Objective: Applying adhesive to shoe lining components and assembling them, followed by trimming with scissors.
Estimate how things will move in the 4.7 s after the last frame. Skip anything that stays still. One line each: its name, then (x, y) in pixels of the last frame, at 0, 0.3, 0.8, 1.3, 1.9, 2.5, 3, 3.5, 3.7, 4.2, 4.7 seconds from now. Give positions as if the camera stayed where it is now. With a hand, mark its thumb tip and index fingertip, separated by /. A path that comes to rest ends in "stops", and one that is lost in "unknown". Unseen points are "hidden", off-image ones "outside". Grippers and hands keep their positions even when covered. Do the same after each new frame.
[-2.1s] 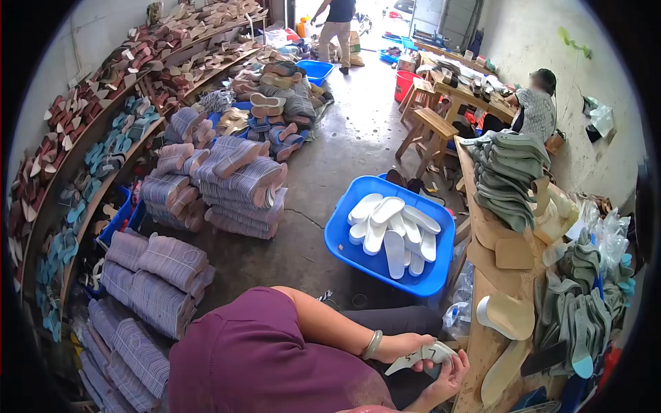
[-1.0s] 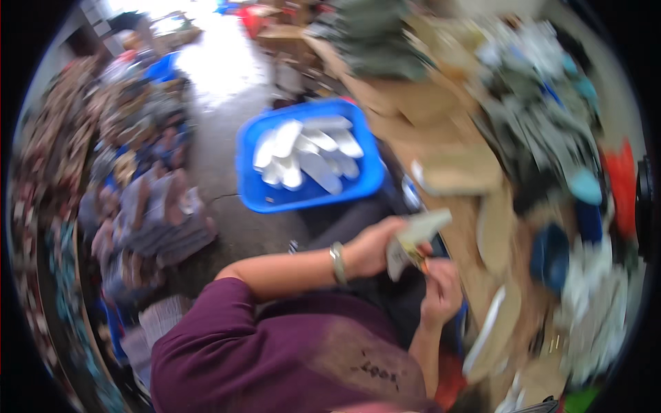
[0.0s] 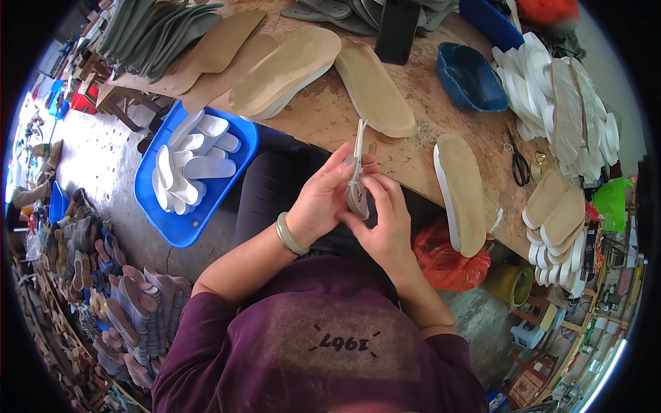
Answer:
tied bundle of gold heel covers: (357, 173) (363, 159) (329, 189) (344, 173) (333, 175) (329, 214) (313, 251) (334, 254) (331, 229) (456, 174) (481, 163)
gold heel cover with white backing: hidden hidden hidden hidden hidden hidden hidden hidden hidden (531, 216) (504, 165)
left hand: (347, 160)/(362, 147) (300, 150)/(326, 141) (327, 193)/(351, 174) (341, 189)/(355, 164) (319, 175)/(345, 167) (331, 210)/(347, 211) (322, 254)/(334, 257) (332, 266)/(344, 266) (335, 247)/(350, 230) (472, 180)/(476, 162) (491, 176)/(493, 181)
right hand: (348, 208)/(365, 178) (389, 172)/(387, 154) (347, 183)/(341, 167) (357, 180)/(361, 167) (353, 188)/(354, 188) (344, 223)/(340, 219) (332, 253)/(326, 246) (355, 268)/(351, 260) (359, 252)/(357, 246) (544, 238)/(545, 232) (510, 197)/(514, 187)

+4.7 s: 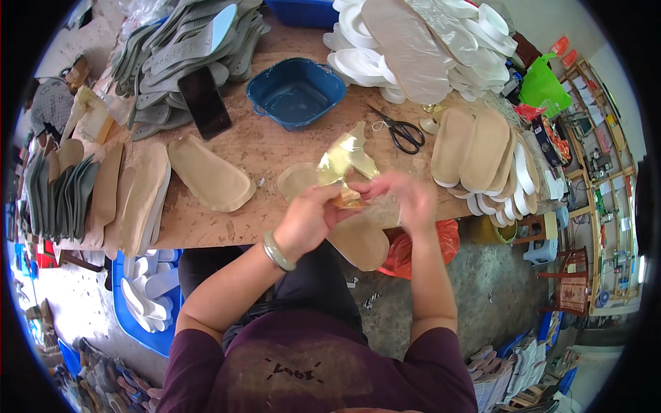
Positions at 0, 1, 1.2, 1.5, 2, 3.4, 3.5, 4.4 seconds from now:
tied bundle of gold heel covers: (339, 170) (360, 156) stops
gold heel cover with white backing: (358, 158) (241, 243) (221, 249) (222, 256) (241, 261) (274, 273) (285, 281) (275, 264)
black scissors: (399, 130) (340, 245) (311, 289) (301, 303) (321, 328) (325, 306) (318, 307) (415, 179)
left hand: (342, 183)/(360, 180) (230, 240)/(248, 214) (214, 250)/(230, 233) (221, 264)/(230, 241) (252, 278)/(268, 264) (280, 293)/(282, 305) (285, 298)/(286, 309) (274, 258)/(285, 236)
right hand: (389, 183)/(385, 170) (352, 260)/(330, 209) (323, 294)/(280, 239) (332, 302)/(289, 280) (346, 344)/(297, 288) (322, 310)/(304, 295) (315, 310)/(299, 294) (414, 179)/(412, 156)

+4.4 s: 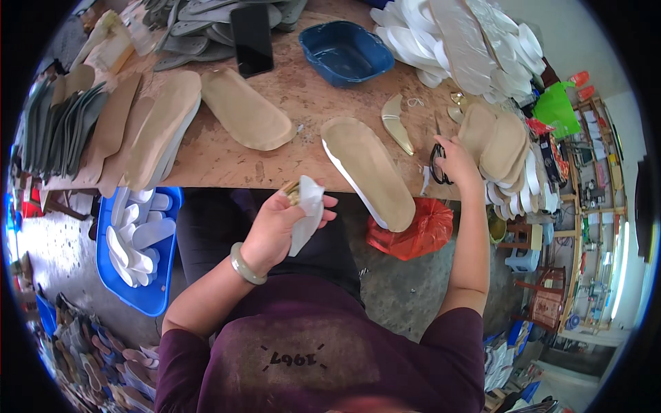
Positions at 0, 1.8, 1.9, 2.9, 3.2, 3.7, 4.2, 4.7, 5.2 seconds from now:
gold heel cover with white backing: (307, 212) (281, 214) (282, 215) (249, 214) (236, 199) (230, 187) (219, 190) (221, 191) (215, 195)
beige plastic shoe heel: (455, 112) (452, 115) (451, 114) (277, 186) (319, 143) (281, 171) (258, 173) (249, 181) (246, 185)
left hand: (308, 205)/(321, 184) (279, 206)/(300, 200) (278, 207)/(299, 201) (240, 213)/(270, 200) (220, 195)/(243, 166) (218, 191)/(241, 167) (214, 190)/(236, 171) (221, 190)/(242, 173) unknown
right hand: (439, 156)/(441, 135) (457, 111)/(455, 108) (456, 111)/(454, 106) (289, 193)/(276, 173) (323, 156)/(325, 135) (285, 190)/(292, 165) (258, 186)/(259, 168) (253, 188)/(249, 176) (250, 191)/(246, 182)

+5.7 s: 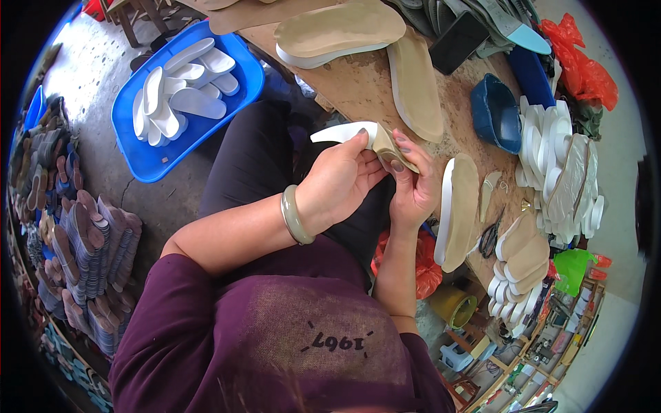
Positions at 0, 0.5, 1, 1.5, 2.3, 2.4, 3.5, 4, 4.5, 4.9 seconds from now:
gold heel cover with white backing: (359, 133) (365, 137) (366, 141) (361, 143) (372, 134) (369, 138) (388, 213) (371, 217) (383, 196) (391, 200)
beige plastic shoe heel: (390, 149) (383, 178) (385, 182) (391, 183) (387, 172) (393, 171) (389, 172) (382, 180) (383, 164) (381, 173)
left hand: (363, 132)/(386, 135) (357, 144)/(393, 148) (363, 151)/(390, 147) unknown
right hand: (396, 160)/(401, 151) (381, 191)/(389, 193) (383, 196)/(391, 196) (385, 198)/(394, 194) (388, 184)/(392, 182) (399, 185)/(403, 180) (420, 216)/(423, 202) (409, 172)/(402, 172) (421, 241)/(424, 232) (401, 207)/(419, 166)

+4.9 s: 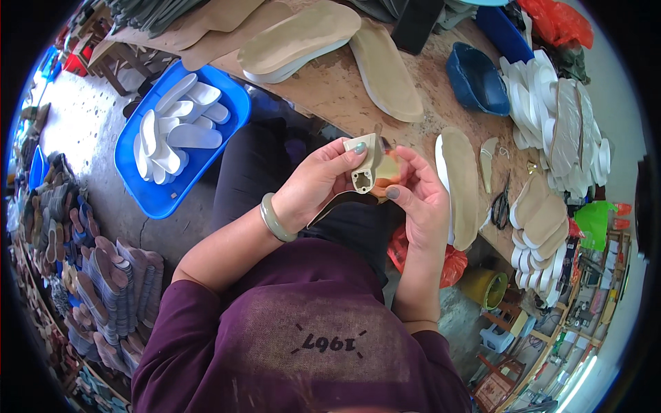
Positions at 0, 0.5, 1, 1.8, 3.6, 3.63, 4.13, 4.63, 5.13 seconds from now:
gold heel cover with white backing: (378, 186) (371, 212) (375, 222) (375, 224) (360, 191) (359, 186) (366, 140) (368, 147) (381, 158)
beige plastic shoe heel: (362, 163) (365, 179) (368, 193) (366, 208) (356, 162) (356, 156) (401, 128) (405, 139) (409, 143)
left hand: (359, 147)/(370, 150) (362, 162)/(367, 166) (367, 177)/(371, 178) (374, 197)/(373, 200) (347, 139)/(366, 143) (342, 132)/(366, 137) (379, 170)/(374, 117) (373, 161)/(366, 141) (368, 158)/(366, 152)
right hand: (387, 190)/(399, 147) (379, 189)/(390, 183) (374, 202)/(387, 192) (382, 205)/(398, 192) (368, 162)/(367, 138) (374, 158)/(374, 134) (414, 144)/(413, 115) (420, 161)/(404, 111) (420, 154)/(416, 120)

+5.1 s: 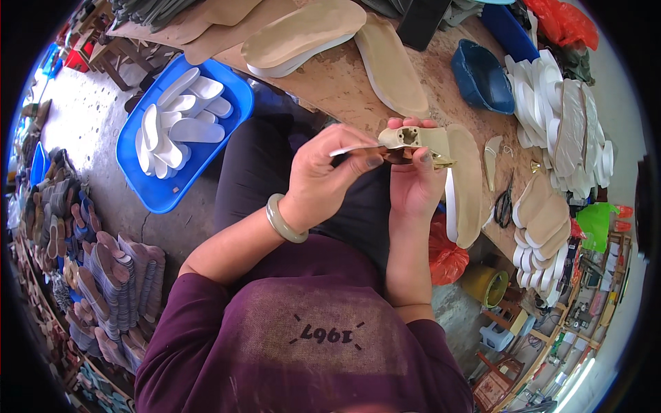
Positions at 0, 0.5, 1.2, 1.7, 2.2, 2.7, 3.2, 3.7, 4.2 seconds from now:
gold heel cover with white backing: (387, 155) (373, 143) (380, 142) (392, 148) (397, 143) (392, 148) (382, 137) stops
beige plastic shoe heel: (415, 140) (411, 136) (416, 142) (411, 136) (417, 139) (413, 137) (405, 138) (398, 142) (402, 145)
left hand: (374, 154)/(372, 148) (376, 139)/(375, 127) (386, 148)/(382, 139) (384, 159)/(384, 137) (377, 152)/(375, 145) (374, 168)/(369, 162) (370, 142)/(367, 139) (369, 135)/(366, 135) (381, 151)/(374, 135)
right hand: (426, 151)/(423, 117) (429, 148)/(408, 116) (441, 150)/(411, 114) (439, 138)/(411, 120) (434, 141)/(417, 129) (426, 134)/(409, 125) (420, 136)/(405, 125) (418, 134)/(400, 129) (417, 135)/(399, 128)

